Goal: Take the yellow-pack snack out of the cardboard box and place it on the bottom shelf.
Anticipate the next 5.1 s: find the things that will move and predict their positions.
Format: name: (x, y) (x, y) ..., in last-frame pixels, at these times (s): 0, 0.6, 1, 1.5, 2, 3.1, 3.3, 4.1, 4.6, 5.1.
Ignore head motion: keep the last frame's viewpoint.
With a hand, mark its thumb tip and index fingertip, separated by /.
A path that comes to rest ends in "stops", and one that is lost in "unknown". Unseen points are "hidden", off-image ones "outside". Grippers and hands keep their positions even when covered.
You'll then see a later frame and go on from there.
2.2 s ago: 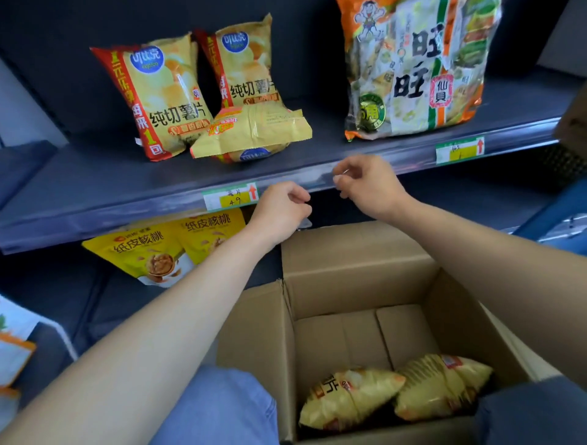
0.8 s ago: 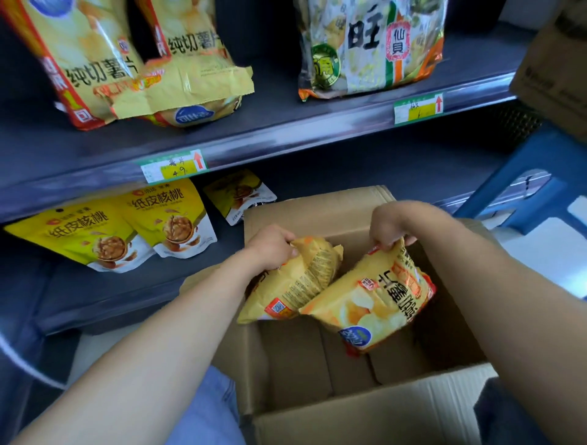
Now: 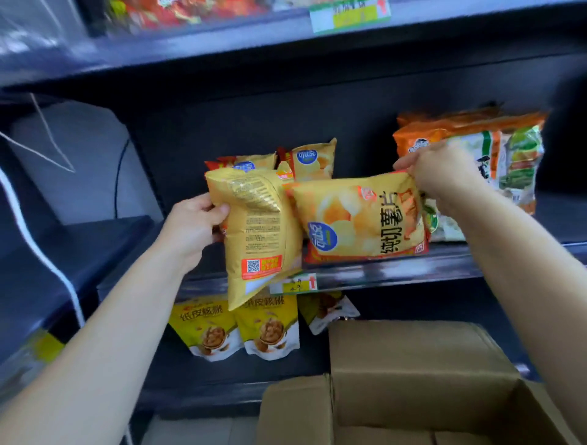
yellow potato chip bag: (258, 231) (223, 202) (255, 226) (266, 231) (239, 195) (253, 207) (259, 211) (261, 212) (254, 202) (251, 204)
yellow potato chip bag: (360, 217) (331, 189) (323, 185) (320, 187) (326, 190) (326, 195) (329, 198) (328, 198) (337, 192) (325, 195)
yellow potato chip bag: (306, 207) (299, 188) (295, 166) (294, 164) hidden hidden hidden hidden (339, 169) (339, 169)
left hand: (229, 206)/(239, 197) (198, 178)/(206, 167) (258, 207)/(243, 186) (270, 230)/(249, 214) (253, 200)/(212, 206) (271, 214)/(220, 197) (275, 220)/(227, 199) (284, 241)/(252, 202) (278, 229)/(240, 190) (246, 199)/(207, 196)
right hand: (408, 166)/(395, 159) (385, 181)/(372, 168) (367, 207)/(364, 192) (341, 186)/(345, 201) (343, 194)/(361, 205) (327, 215)/(356, 198) (333, 217)/(353, 204) (334, 222)/(343, 200) (326, 223)/(359, 186) (312, 210)/(357, 176)

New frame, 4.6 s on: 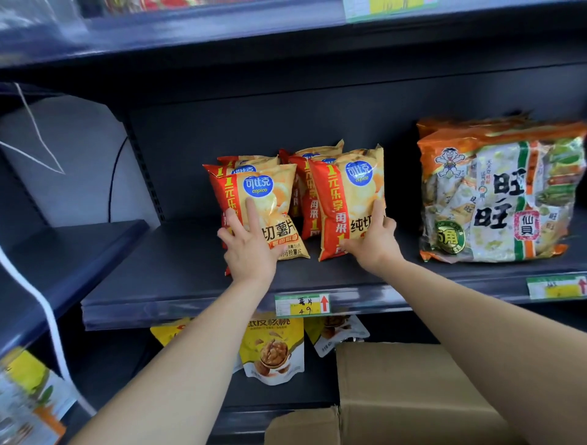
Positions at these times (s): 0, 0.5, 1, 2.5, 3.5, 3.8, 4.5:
yellow potato chip bag: (261, 213) (259, 216) (269, 215) (260, 212) (249, 214) stops
yellow potato chip bag: (353, 204) (340, 206) (346, 209) (338, 209) stops
left hand: (286, 243)/(245, 199) (253, 209)/(209, 203) (261, 204)/(263, 204) (262, 234)/(213, 198) (465, 228)/(426, 182) (466, 205)/(443, 171) (499, 192)/(441, 188)
right hand: (340, 238)/(378, 198) (326, 223)/(376, 187) (325, 223)/(377, 188) (334, 234)/(372, 196) (482, 230)/(537, 192) (483, 219)/(545, 179) (580, 158)/(537, 183)

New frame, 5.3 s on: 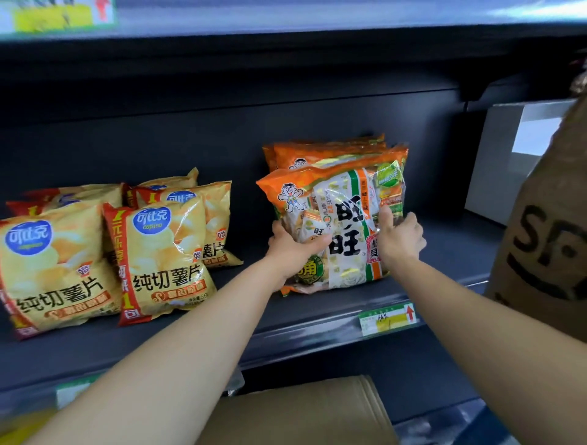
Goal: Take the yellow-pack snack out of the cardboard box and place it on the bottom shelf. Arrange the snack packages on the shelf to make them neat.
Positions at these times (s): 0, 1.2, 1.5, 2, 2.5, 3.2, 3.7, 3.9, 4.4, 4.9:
yellow potato chip bag: (50, 269) (66, 261) (62, 263) (67, 264) (57, 271) (49, 274) (35, 281) stops
yellow potato chip bag: (161, 259) (172, 258) (163, 264) (155, 270) (154, 263) (153, 263) (148, 260) stops
orange and white senbei cracker bag: (338, 223) (317, 225) stops
left hand: (330, 232)/(274, 219) (97, 270)/outside (102, 273)/outside (88, 289)/(2, 239) (46, 296)/outside (60, 297)/outside (68, 281)/(48, 245) (128, 268)/(124, 229) (227, 163)/(241, 117) outside
right hand: (389, 205)/(411, 213) (172, 223)/(230, 219) (147, 232)/(171, 230) (119, 282)/(194, 226) (146, 272)/(208, 222) (143, 299)/(200, 241) (138, 292)/(168, 246) (183, 270)/(207, 227) (262, 122)/(276, 91) outside

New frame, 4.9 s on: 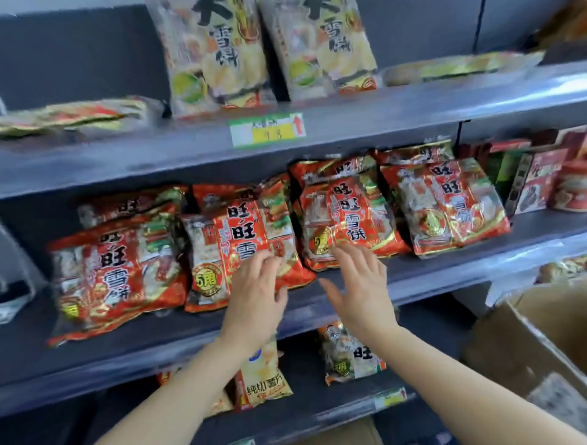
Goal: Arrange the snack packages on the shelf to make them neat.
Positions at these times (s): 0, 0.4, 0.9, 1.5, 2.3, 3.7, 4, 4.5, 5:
red snow cracker bag: (117, 273) (117, 273) (117, 273) (117, 273) (117, 273) (120, 259) (123, 258) (125, 274) (125, 274)
left hand: (284, 284)/(284, 259) (240, 271)/(239, 241) (236, 272)/(238, 236) (261, 268)/(251, 231) (217, 270)/(209, 232) (111, 314)/(100, 275) (107, 317)/(96, 280) (175, 284)/(180, 262) (420, 239)/(413, 218)
right hand: (323, 277)/(333, 255) (281, 264)/(272, 241) (265, 280)/(263, 245) (318, 245)/(348, 217) (277, 248)/(286, 224) (122, 321)/(143, 287) (123, 325)/(144, 293) (192, 294)/(201, 271) (436, 239)/(447, 223)

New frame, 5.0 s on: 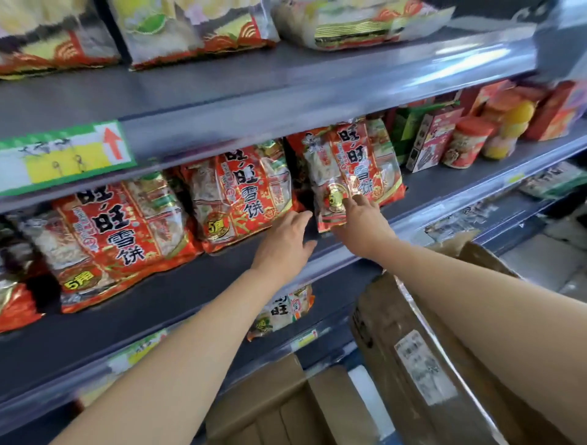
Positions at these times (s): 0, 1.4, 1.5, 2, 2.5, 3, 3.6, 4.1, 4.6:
red snow cracker bag: (353, 171) (356, 154) (358, 152) (359, 162) stops
left hand: (314, 235)/(310, 207) (352, 216)/(345, 186) (353, 216)/(345, 187) (349, 227)/(340, 198) (327, 243)/(320, 193) (49, 58)/outside outside outside outside
right hand: (333, 226)/(346, 204) (360, 206)/(362, 187) (358, 208)/(360, 187) (354, 219)/(348, 189) (338, 226)/(329, 179) (167, 17)/outside outside outside outside

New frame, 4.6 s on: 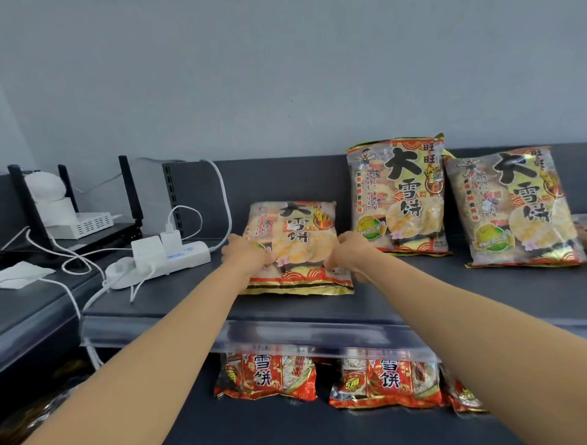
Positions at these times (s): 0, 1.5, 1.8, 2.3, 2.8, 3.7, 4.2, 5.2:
large pale rice cracker bag: (293, 246) (299, 199) (294, 201) (285, 202) stops
large pale rice cracker bag: (515, 207) (515, 207) (515, 207) (520, 253) (514, 251) (518, 201) (511, 190) (519, 191)
left hand: (275, 256)/(237, 241) (311, 237)/(313, 202) (309, 246)/(313, 208) (383, 235)/(370, 202) (448, 245)/(429, 237) (482, 241)/(475, 204) (478, 240)/(464, 210) outside
right hand: (329, 265)/(335, 250) (365, 250)/(375, 239) (374, 253)/(377, 239) (503, 239)/(523, 227) (497, 239)/(543, 240) (531, 244)/(527, 227) (511, 245)/(517, 229) outside

